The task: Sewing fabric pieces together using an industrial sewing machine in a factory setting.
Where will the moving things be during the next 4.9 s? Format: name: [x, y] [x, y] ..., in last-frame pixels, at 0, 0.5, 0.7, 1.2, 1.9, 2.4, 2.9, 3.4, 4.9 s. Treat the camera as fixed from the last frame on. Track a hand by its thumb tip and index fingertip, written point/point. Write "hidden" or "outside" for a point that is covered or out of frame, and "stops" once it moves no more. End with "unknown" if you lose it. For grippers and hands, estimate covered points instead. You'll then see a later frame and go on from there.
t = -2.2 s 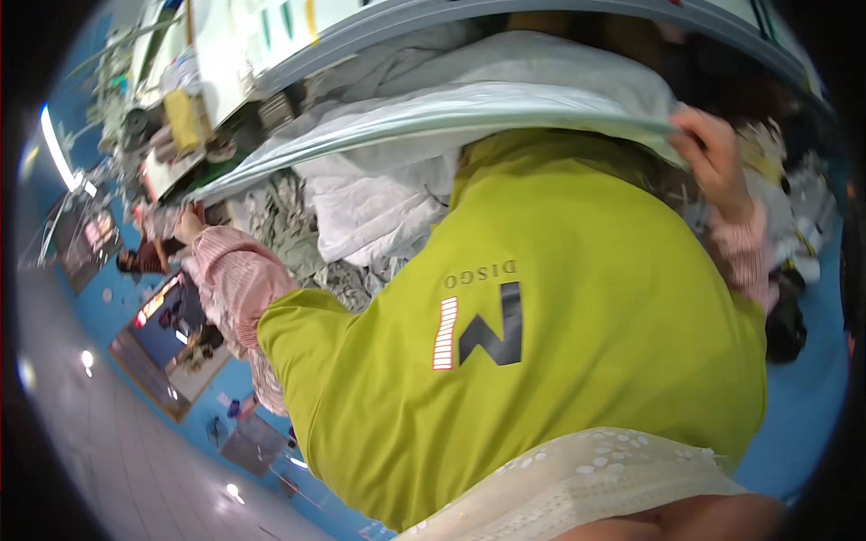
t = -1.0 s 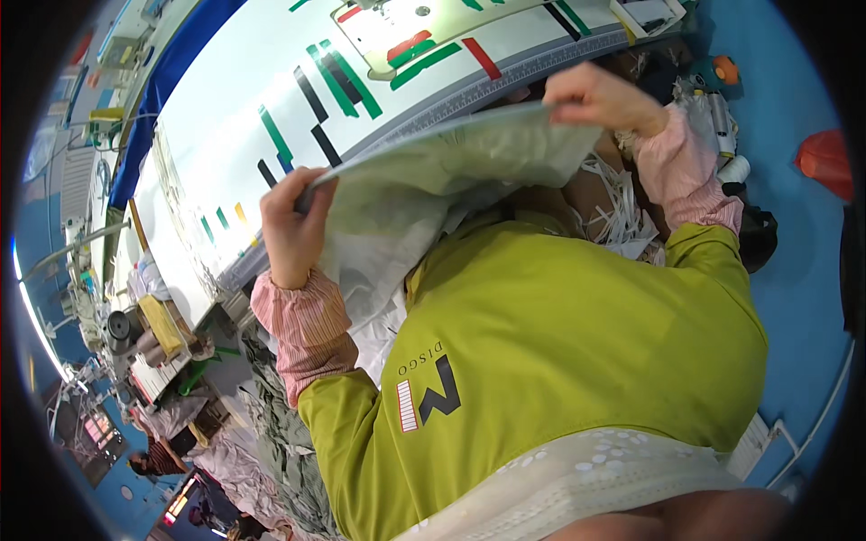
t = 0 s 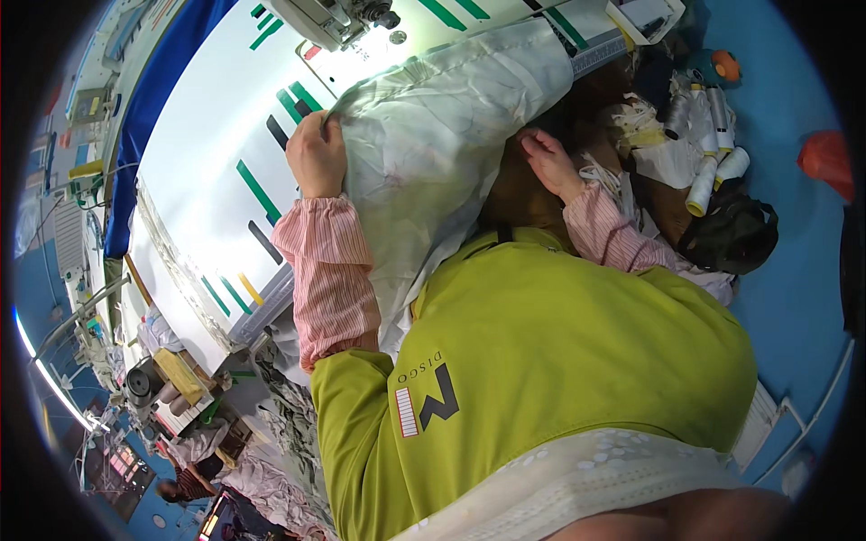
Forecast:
pale green and white fabric: [426, 156] [433, 151] [436, 150] [448, 142] [407, 160] [401, 167] [403, 169] [400, 175] [390, 176]
right hand: [524, 144]/[517, 132] [500, 143]/[495, 121] [526, 119]/[516, 108] [560, 103]/[552, 97] [405, 90]/[395, 74] [396, 87]/[396, 79] [381, 97]/[378, 87] [351, 101]/[353, 96] [353, 91]/[357, 87]

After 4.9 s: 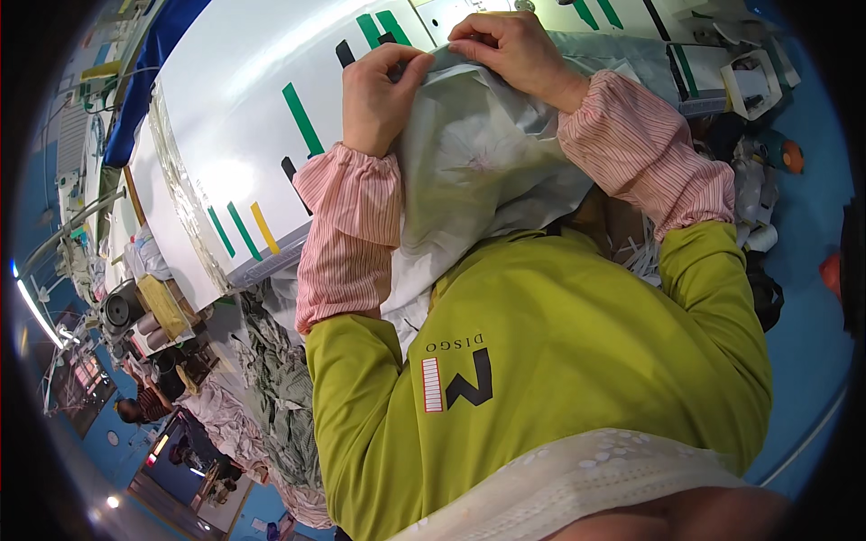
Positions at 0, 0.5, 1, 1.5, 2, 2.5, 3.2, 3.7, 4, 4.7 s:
pale green and white fabric: [471, 151] [473, 154] [475, 155] [510, 139] [519, 133] [521, 130] [528, 128] [516, 126] [510, 130] [508, 134]
left hand: [428, 61]/[421, 61] [426, 60]/[413, 64] [429, 67]/[438, 57] [421, 68]/[430, 58] [418, 68]/[428, 56] [419, 70]/[430, 60] [436, 65]/[443, 58] [437, 70]/[443, 62] [424, 71]/[431, 62] [427, 74]/[436, 61]
right hand: [459, 45]/[462, 41] [452, 39]/[463, 35] [457, 42]/[469, 38] [563, 42]/[572, 37] [660, 52]/[663, 47] [650, 24]/[659, 29] [658, 16]/[662, 18] [659, 34]/[654, 17] [668, 39]/[663, 23] [660, 29]/[652, 12]

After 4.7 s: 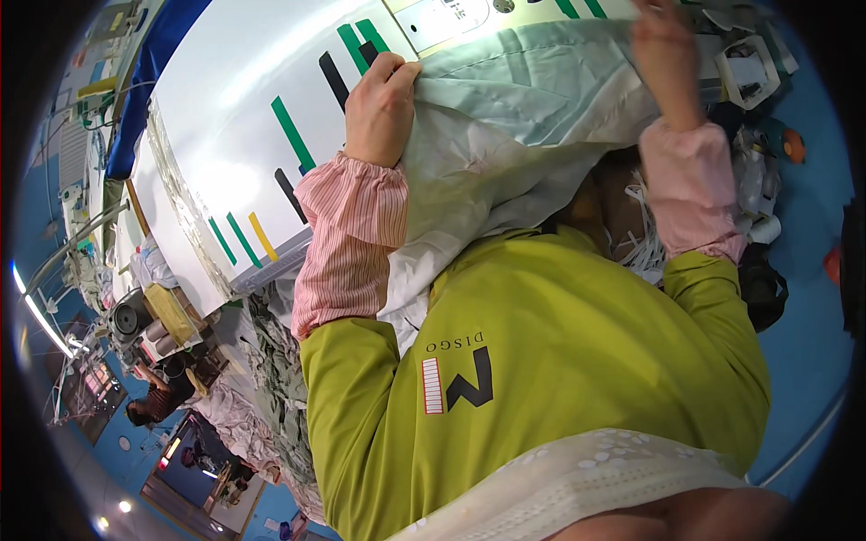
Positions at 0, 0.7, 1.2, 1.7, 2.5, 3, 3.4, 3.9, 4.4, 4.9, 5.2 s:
pale green and white fabric: [494, 135] [498, 151] [499, 138] [499, 127] [501, 133] [496, 133] [488, 136] [478, 135] [487, 140] [478, 143] [478, 142]
left hand: [409, 80]/[418, 66] [450, 41]/[452, 34] [444, 17]/[438, 14] [434, 9]/[422, 7] [444, 21]/[440, 19] [439, 15]/[431, 12] [454, 42]/[448, 29] [442, 33]/[443, 20] [430, 32]/[437, 15] [424, 30]/[430, 12] [420, 30]/[431, 13]
right hand: [647, 19]/[637, 1] [502, 42]/[486, 34] [490, 24]/[479, 13] [484, 8]/outside outside [497, 25]/[510, 25] [493, 18]/[477, 21] [486, 9]/[474, 3] [492, 16]/[481, 14] [477, 11]/[450, 11] [476, 13]/[449, 12]

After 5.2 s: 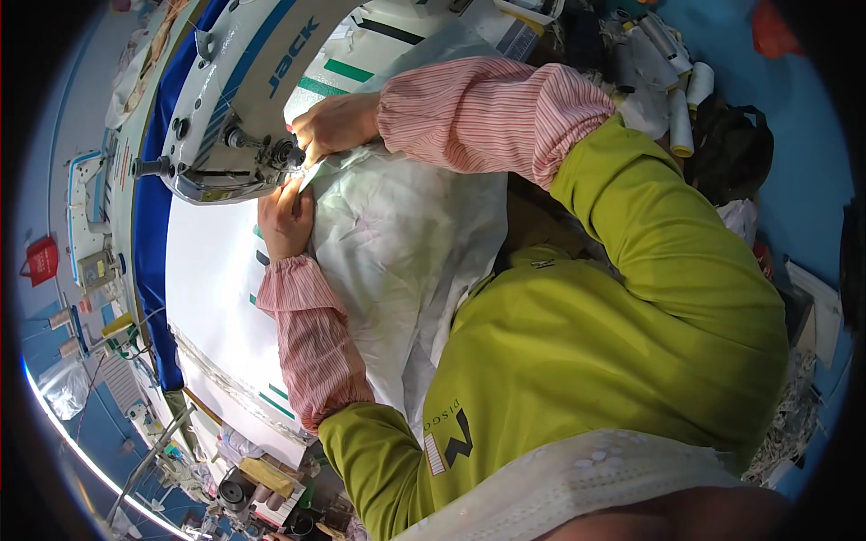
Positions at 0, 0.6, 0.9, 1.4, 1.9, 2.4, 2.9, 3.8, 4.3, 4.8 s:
pale green and white fabric: [395, 241] [397, 238] [398, 238] [395, 239] [397, 239] [394, 254] [356, 269] [364, 285] [356, 271] [363, 286]
left hand: [302, 193]/[297, 178] [302, 192]/[297, 178] [302, 191]/[296, 177] [303, 193]/[296, 180] [302, 182]/[294, 176] [335, 312]/[300, 314] [229, 254]/[225, 255] [337, 225]/[331, 205] [327, 204]/[325, 192] [330, 210]/[327, 196]
right hand: [320, 157]/[305, 170] [323, 157]/[309, 165] [323, 157]/[307, 165] [321, 156]/[308, 165] [319, 158]/[315, 161] [339, 138]/[328, 138] [363, 177]/[349, 172] [369, 227]/[353, 217] [355, 213]/[336, 203] [395, 253]/[376, 236]

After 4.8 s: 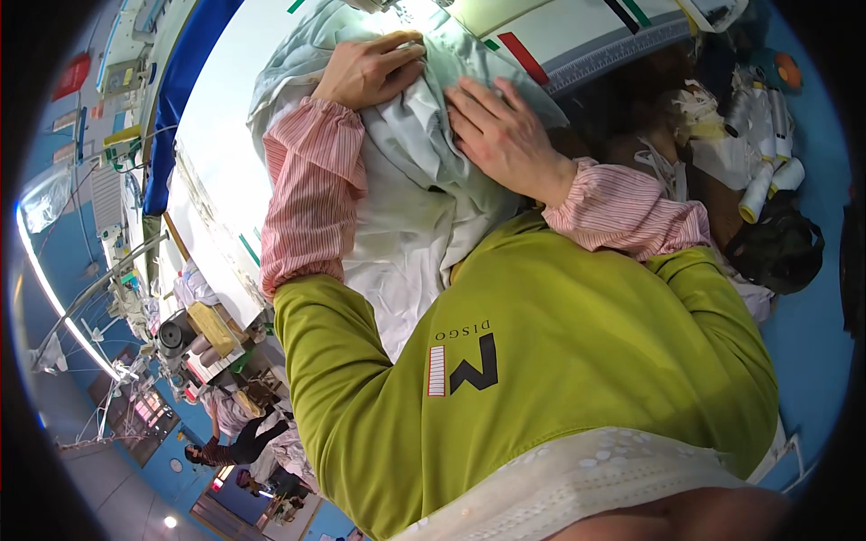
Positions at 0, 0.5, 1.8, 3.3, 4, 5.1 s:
pale green and white fabric: [413, 156] [452, 183] [451, 188] [420, 138] [414, 136] [443, 156]
left hand: [416, 65]/[421, 51] [460, 113]/[473, 91] [491, 105]/[522, 90] [413, 58]/[412, 47] [405, 63]/[421, 54] [453, 116]/[458, 83]
right hand: [463, 138]/[454, 111] [513, 140]/[513, 128] [522, 96]/[501, 86] [450, 47]/[433, 48] [466, 61]/[451, 59] [493, 108]/[480, 96]

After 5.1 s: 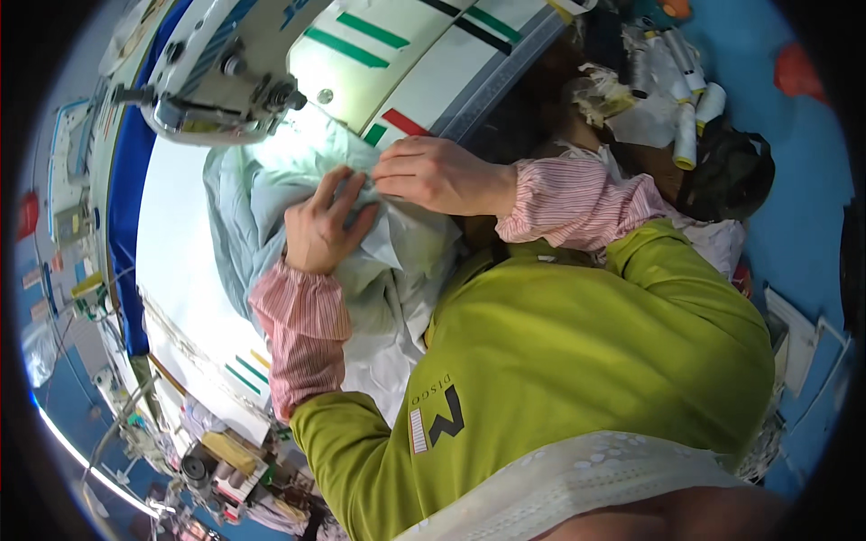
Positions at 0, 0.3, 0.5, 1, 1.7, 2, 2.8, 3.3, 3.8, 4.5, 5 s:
pale green and white fabric: [372, 250] [378, 235] [379, 232] [373, 232] [361, 260] [357, 263] [336, 235] [332, 231] [331, 230] [355, 240] [334, 262]
left hand: [369, 207]/[362, 176] [368, 208]/[361, 181] [367, 210]/[360, 182] [369, 209]/[361, 183] [372, 208]/[362, 184] [370, 208]/[362, 183] [324, 162]/[316, 150] [305, 152]/[299, 140] [304, 150]/[296, 137] [302, 163]/[286, 157] [248, 220]/[240, 227]
right hand: [400, 190]/[384, 183] [371, 168]/[356, 165] [377, 170]/[360, 165] [383, 170]/[364, 165] [401, 157]/[379, 158] [386, 167]/[364, 163] [327, 134]/[329, 129] [333, 128]/[336, 123] [331, 120]/[334, 117] [358, 146]/[339, 130] [357, 217]/[336, 199]

